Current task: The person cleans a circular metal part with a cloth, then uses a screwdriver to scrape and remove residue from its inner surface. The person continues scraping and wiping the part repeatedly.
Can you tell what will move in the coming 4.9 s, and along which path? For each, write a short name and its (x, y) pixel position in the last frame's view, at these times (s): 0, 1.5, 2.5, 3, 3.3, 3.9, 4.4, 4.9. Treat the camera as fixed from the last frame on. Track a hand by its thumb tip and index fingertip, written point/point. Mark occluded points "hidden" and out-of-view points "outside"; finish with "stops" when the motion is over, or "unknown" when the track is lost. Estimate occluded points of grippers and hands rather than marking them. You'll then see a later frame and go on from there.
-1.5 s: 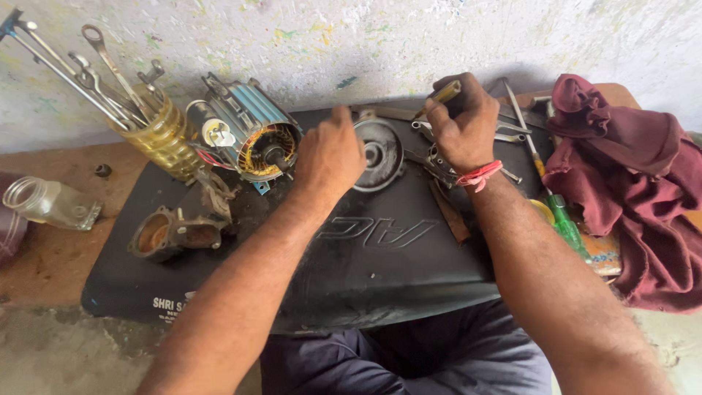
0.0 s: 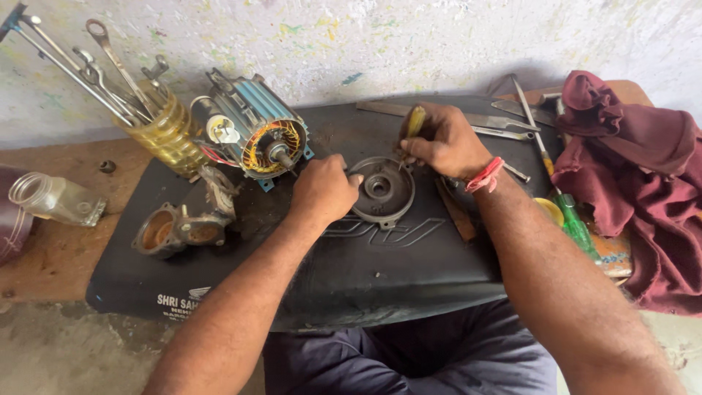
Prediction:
small yellow-handled screwdriver: (412, 129) (396, 147) (368, 158) (379, 199) (384, 186) (380, 195) (389, 186) (381, 213)
left hand: (360, 177)/(340, 173) (361, 158)/(352, 157) (385, 172)/(373, 127) (392, 213)/(392, 194) (396, 198)/(400, 178) (395, 200)/(398, 178) (405, 192)/(404, 177) (398, 214)/(401, 193)
right hand: (407, 144)/(402, 140) (388, 161)/(387, 154) (380, 179)/(380, 164) (409, 168)/(400, 151) (409, 169)/(398, 157) (414, 166)/(402, 155) stops

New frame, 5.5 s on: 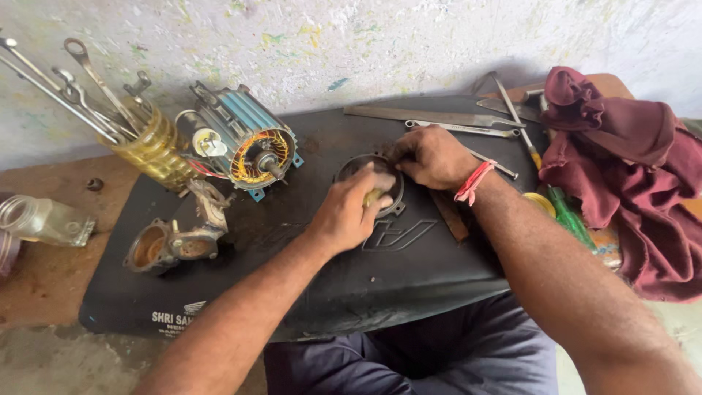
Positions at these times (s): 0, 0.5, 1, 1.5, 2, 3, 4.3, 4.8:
small yellow-handled screwdriver: (373, 195) (365, 200) (374, 185) (372, 216) (366, 187) (349, 136) (229, 177) (229, 177)
long green-handled screwdriver: (537, 161) (537, 161) (537, 161) (537, 161) (537, 161) hidden (526, 116) (412, 45)
left hand: (386, 202)/(386, 186) (381, 197)/(382, 182) (389, 198)/(386, 184) (389, 212)/(388, 192) (383, 195)/(378, 180) (352, 144)/(350, 117) (349, 125)/(328, 94) (361, 130)/(360, 141)
right hand: (403, 166)/(393, 158) (405, 166)/(393, 156) (402, 165)/(389, 157) (404, 167)/(396, 157) (400, 165)/(389, 157) (491, 87)/(505, 79) (516, 105)/(507, 84) (399, 105)/(412, 86)

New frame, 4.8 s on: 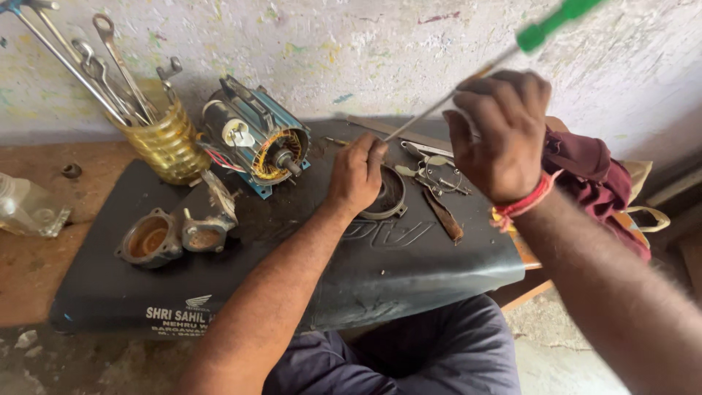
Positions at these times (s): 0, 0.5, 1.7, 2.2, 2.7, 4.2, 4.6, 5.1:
long green-handled screwdriver: (478, 75) (490, 131) (453, 250) (468, 267) (454, 251) (489, 230) (497, 224) (490, 226)
left hand: (384, 143)/(378, 154) (391, 172)/(392, 164) (367, 173)/(367, 169) stops
right hand: (445, 121)/(458, 107) (407, 157)/(405, 157) (404, 216)/(408, 209) (405, 211)/(403, 200) (405, 204)/(401, 196) (417, 203)/(414, 192) (421, 203)/(420, 196) (420, 203)/(415, 192)

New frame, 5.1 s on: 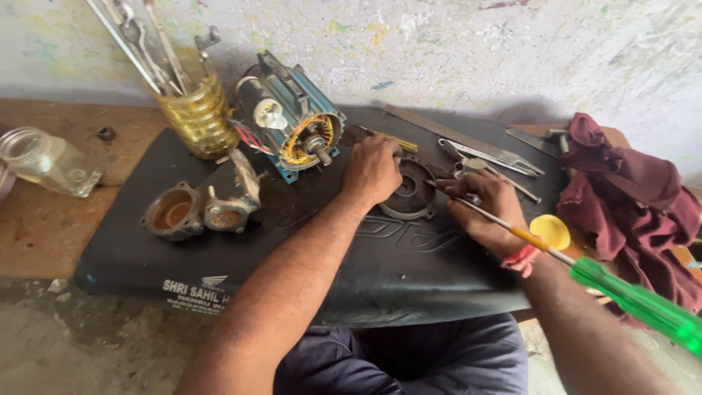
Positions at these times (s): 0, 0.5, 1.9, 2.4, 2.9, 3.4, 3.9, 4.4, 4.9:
long green-handled screwdriver: (530, 238) (519, 249) (504, 248) (478, 279) (513, 241) (503, 215) (502, 200) (516, 202) (528, 220)
right hand: (453, 203)/(449, 190) (444, 205)/(450, 200) (443, 203)/(448, 200) (439, 209)/(443, 205) (446, 206)/(449, 201) (438, 187)/(440, 180) (436, 183)/(440, 177) (438, 182)/(442, 179) (458, 180)/(456, 177)

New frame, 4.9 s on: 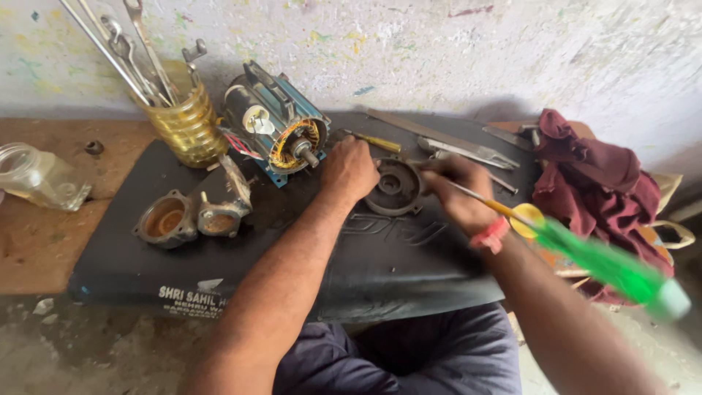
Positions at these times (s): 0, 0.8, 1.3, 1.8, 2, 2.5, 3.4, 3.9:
round grey metal motor end cover: (391, 185) (412, 179) (366, 147) (377, 157) (386, 167) (379, 163) stops
long green-handled screwdriver: (501, 210) (527, 231) (531, 234) (556, 241) (547, 242) (504, 240) (504, 195) (511, 183)
left hand: (378, 165)/(364, 156) (412, 182)/(421, 165) (365, 142)/(355, 109) (361, 136)/(359, 129) (370, 148)/(372, 123) (371, 140)/(359, 130) (363, 138)/(359, 132) (364, 140)/(359, 135)
right hand: (434, 176)/(433, 173) (493, 163)/(477, 163) (488, 166)/(474, 164) (492, 177)/(473, 168) (473, 187)/(463, 180) (433, 183)/(434, 173) (415, 179)/(420, 178) (408, 187)/(415, 184)

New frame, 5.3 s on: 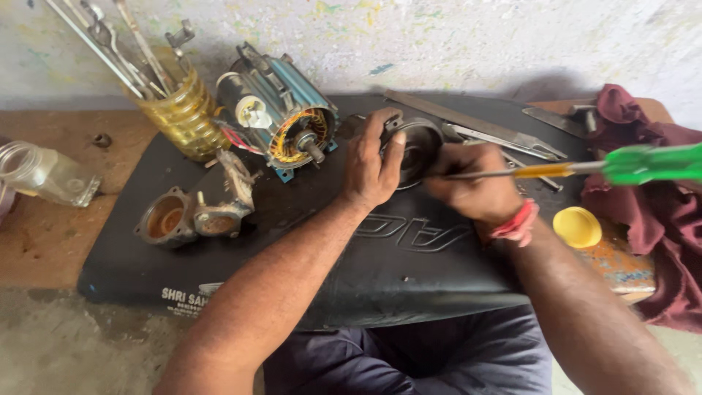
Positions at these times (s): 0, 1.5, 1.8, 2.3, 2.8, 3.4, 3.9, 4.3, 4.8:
round grey metal motor end cover: (409, 153) (406, 155) (395, 154) (386, 151) stops
long green-handled screwdriver: (542, 171) (569, 155) (545, 202) (540, 180) (523, 202) (524, 205) (541, 174) (514, 206) (502, 220)
left hand: (399, 135)/(395, 115) (397, 133)/(397, 111) (381, 125)/(381, 110) (368, 123)/(365, 120) (372, 124)/(368, 119) (368, 124)/(365, 120) stops
right hand: (434, 184)/(436, 181) (450, 175)/(457, 175) (432, 187)/(431, 183) (422, 176)/(430, 176) (421, 184)/(431, 184) (418, 181)/(427, 180) (418, 174)/(431, 176) (401, 183)/(413, 183) (399, 184)/(409, 183)

